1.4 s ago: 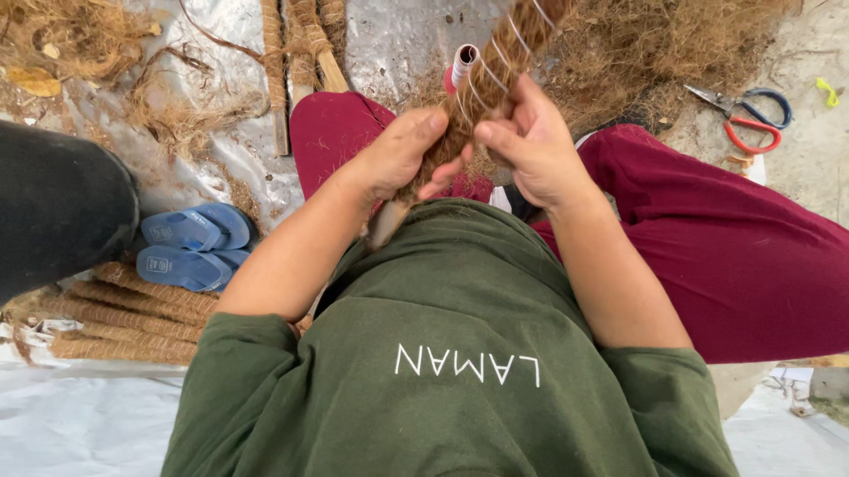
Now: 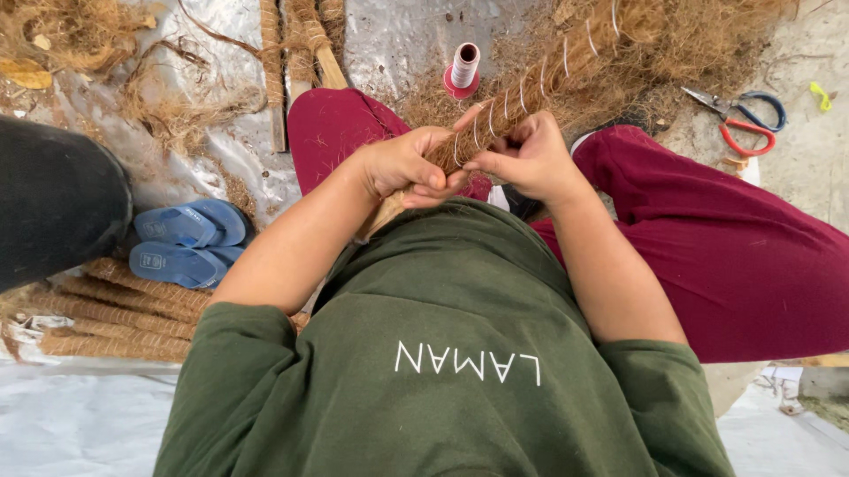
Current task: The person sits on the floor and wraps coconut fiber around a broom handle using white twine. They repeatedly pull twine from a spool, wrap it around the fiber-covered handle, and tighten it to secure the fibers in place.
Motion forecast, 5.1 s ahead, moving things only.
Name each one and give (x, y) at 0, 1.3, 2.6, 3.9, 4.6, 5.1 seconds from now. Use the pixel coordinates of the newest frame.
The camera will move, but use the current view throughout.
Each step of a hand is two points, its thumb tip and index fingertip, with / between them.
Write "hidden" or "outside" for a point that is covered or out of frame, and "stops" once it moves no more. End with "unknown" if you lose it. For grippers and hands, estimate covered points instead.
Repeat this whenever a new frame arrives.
wooden handle wrapped in coconut fiber and white twine: (511, 106) (504, 102) (497, 101) (505, 99) (456, 69) (505, 93)
left hand: (439, 184)/(456, 180) (450, 188)/(450, 175) (461, 107)/(481, 153) (475, 158)/(472, 156) (454, 97)/(459, 97) (460, 171)/(461, 158)
right hand: (472, 161)/(474, 137) (477, 154)/(477, 121) (481, 133)/(489, 94) (476, 145)/(480, 105) (477, 119)/(483, 131) (482, 136)/(475, 126)

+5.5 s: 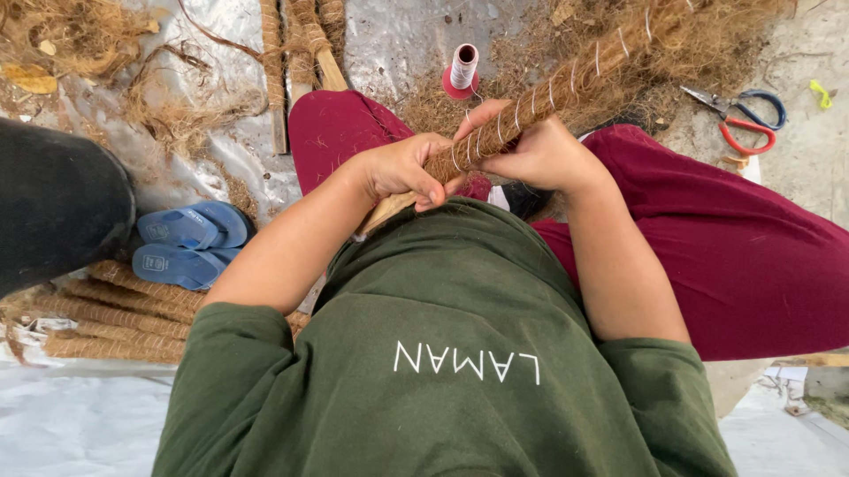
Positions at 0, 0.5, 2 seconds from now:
wooden handle wrapped in coconut fiber and white twine: (528, 110) (508, 83) (497, 72)
left hand: (441, 202)/(450, 188) (462, 122)/(470, 121) (464, 108)/(468, 131)
right hand: (479, 164)/(465, 133) (479, 126)/(526, 134) (473, 131)/(487, 143)

